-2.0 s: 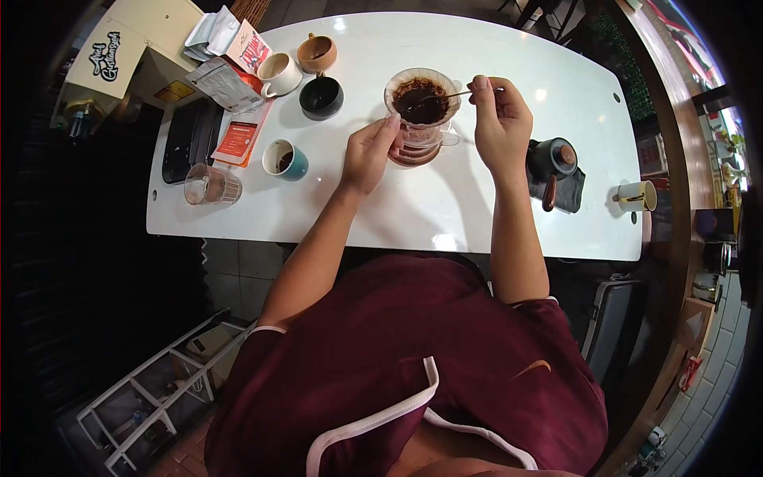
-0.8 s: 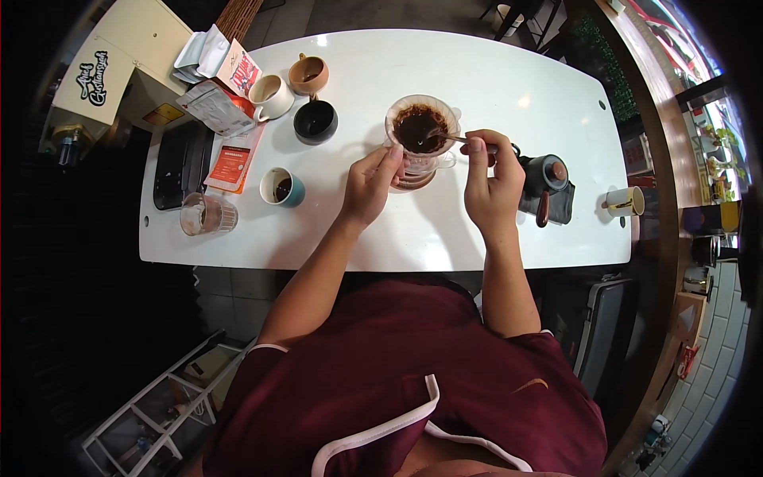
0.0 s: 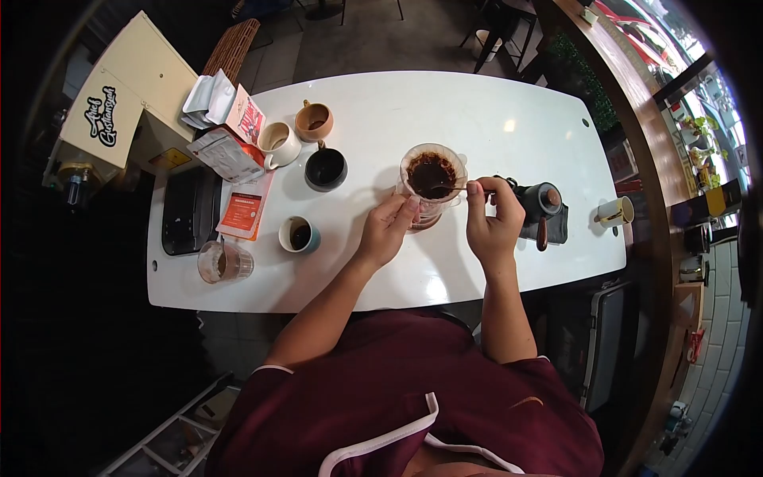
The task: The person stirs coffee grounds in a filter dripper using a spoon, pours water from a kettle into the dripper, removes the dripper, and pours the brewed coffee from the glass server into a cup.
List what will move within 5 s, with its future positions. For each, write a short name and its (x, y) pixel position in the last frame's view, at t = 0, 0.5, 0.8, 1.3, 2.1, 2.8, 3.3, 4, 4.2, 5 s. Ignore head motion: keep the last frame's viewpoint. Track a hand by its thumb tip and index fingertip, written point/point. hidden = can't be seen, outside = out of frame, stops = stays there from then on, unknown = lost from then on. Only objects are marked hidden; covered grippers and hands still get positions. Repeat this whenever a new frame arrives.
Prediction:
metal spoon: (458, 188) (461, 178) (459, 180) (461, 176) (457, 179) (466, 177) (467, 173) (465, 179) (467, 177) (455, 186)
right hand: (470, 182)/(474, 185) (475, 176)/(479, 178) (464, 173)/(469, 177) (465, 171)/(471, 173) (461, 178)/(462, 174) (467, 177)/(467, 176) (484, 172)/(477, 173) (477, 176)/(474, 179) (482, 178)/(477, 177) (468, 188)/(464, 186)

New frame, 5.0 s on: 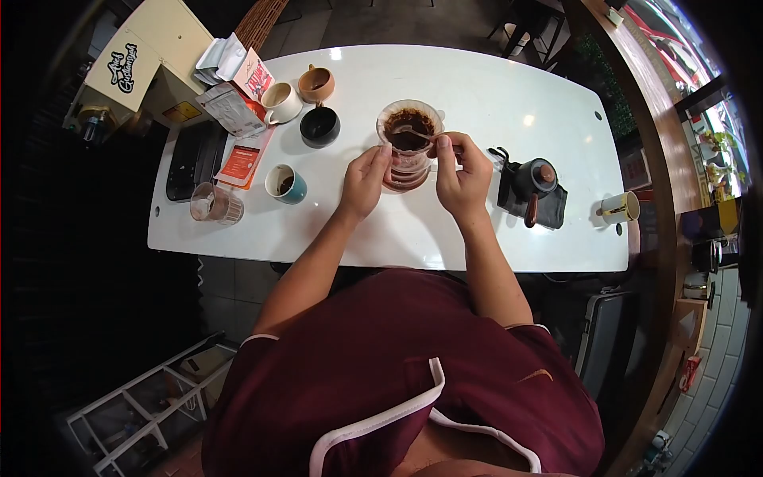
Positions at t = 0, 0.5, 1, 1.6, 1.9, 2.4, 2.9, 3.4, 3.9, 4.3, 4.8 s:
left hand: (385, 147)/(398, 164) (384, 147)/(397, 165) (385, 147)/(397, 164) (378, 141)/(391, 161) (375, 136)/(382, 161) stops
right hand: (440, 140)/(436, 139) (443, 140)/(439, 139) (442, 145)/(438, 144) (445, 143)/(439, 141) (445, 144)/(438, 142) (443, 146)/(436, 144) (441, 147)/(438, 145) (443, 149)/(439, 148) (444, 151)/(440, 152) stops

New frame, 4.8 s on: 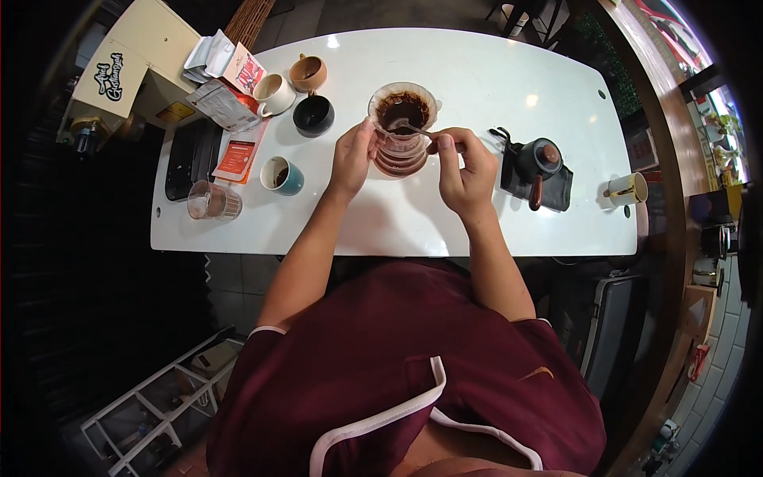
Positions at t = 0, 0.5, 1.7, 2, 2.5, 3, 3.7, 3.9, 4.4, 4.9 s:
metal spoon: (424, 132) (433, 106) (435, 104) stops
left hand: (365, 120)/(368, 146) (365, 120)/(368, 146) (366, 122)/(371, 147) (369, 126)/(378, 151) (376, 132)/(388, 155) stops
right hand: (443, 135)/(439, 136) (453, 110)/(447, 110) (454, 106)/(450, 108) (454, 105)/(451, 107) (457, 103)/(453, 107) (455, 104)/(453, 107) (459, 104)/(456, 106) (462, 102)/(457, 105) (465, 101)/(460, 103) (450, 112)/(456, 105)

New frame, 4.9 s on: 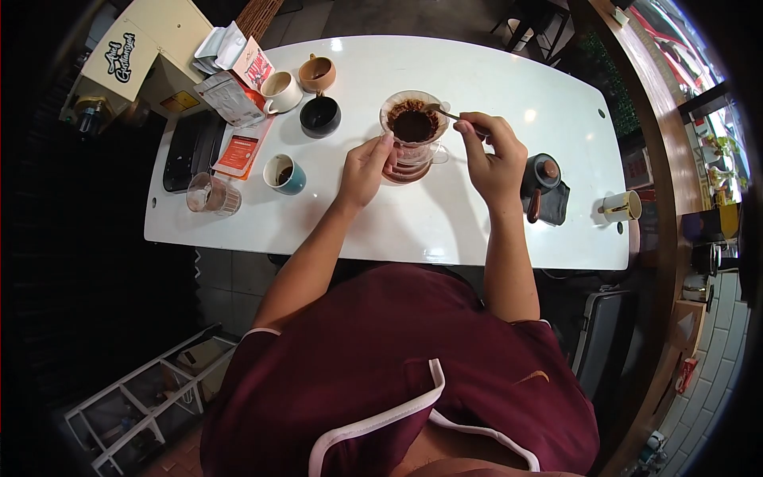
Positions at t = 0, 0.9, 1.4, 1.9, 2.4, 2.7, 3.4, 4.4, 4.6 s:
right hand: (462, 123)/(468, 118) (451, 123)/(453, 119) (466, 122)/(465, 121) (466, 127)/(462, 125) (461, 123)/(462, 121) (466, 123)/(468, 122) (462, 94)/(466, 94) (464, 88)/(469, 91) (464, 87)/(468, 91)

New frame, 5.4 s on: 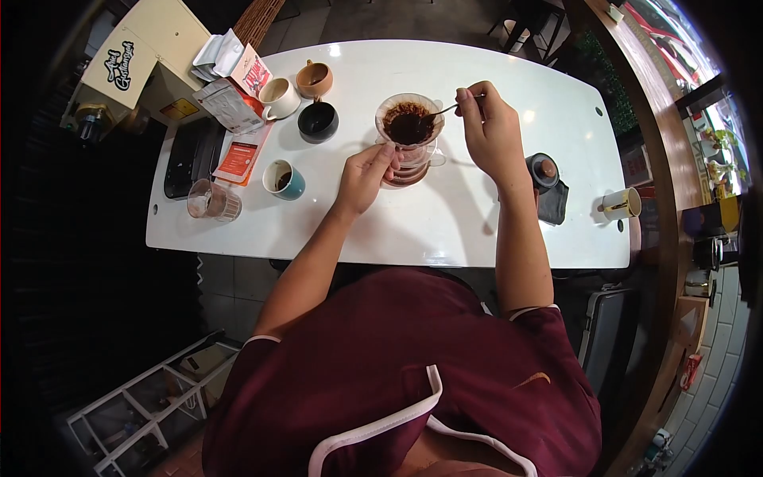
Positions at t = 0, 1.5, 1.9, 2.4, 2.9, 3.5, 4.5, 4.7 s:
metal spoon: (449, 109) (439, 116) (438, 121) (429, 125) (428, 126) (439, 124) stops
right hand: (459, 94)/(464, 99) (448, 108)/(456, 112) (451, 113)/(456, 116) (446, 117)/(449, 120) (441, 117)/(445, 119) (452, 118)/(453, 119) (462, 117)/(459, 120) (459, 117)/(456, 122)

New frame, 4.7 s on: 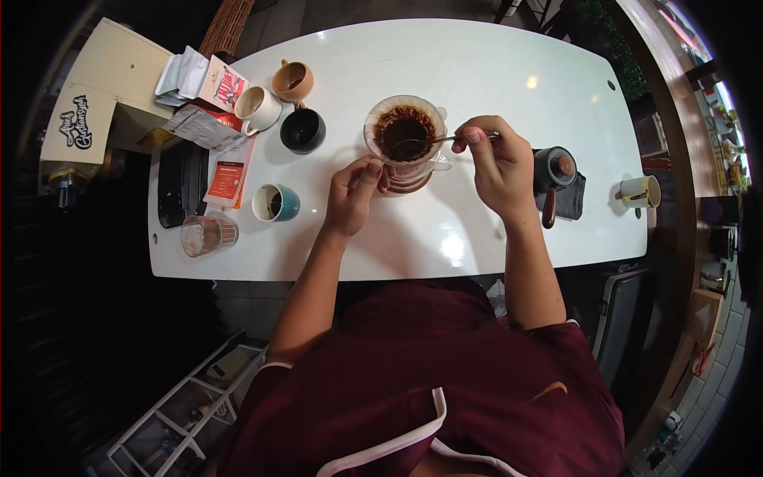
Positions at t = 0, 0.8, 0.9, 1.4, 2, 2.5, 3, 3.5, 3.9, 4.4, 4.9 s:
metal spoon: (444, 140) (442, 129) (440, 131) (450, 122) (428, 135) (437, 126) (445, 125) (441, 134) (439, 138) (437, 131) (435, 131)
right hand: (464, 128)/(461, 133) (461, 120)/(459, 122) (451, 123)/(452, 122) (473, 119)/(471, 117) (431, 135)/(435, 129) (448, 101)/(449, 114) (470, 100)/(458, 114) (458, 129)/(455, 129) (458, 132)/(455, 133) (445, 128)/(447, 126) (433, 131)/(437, 126)

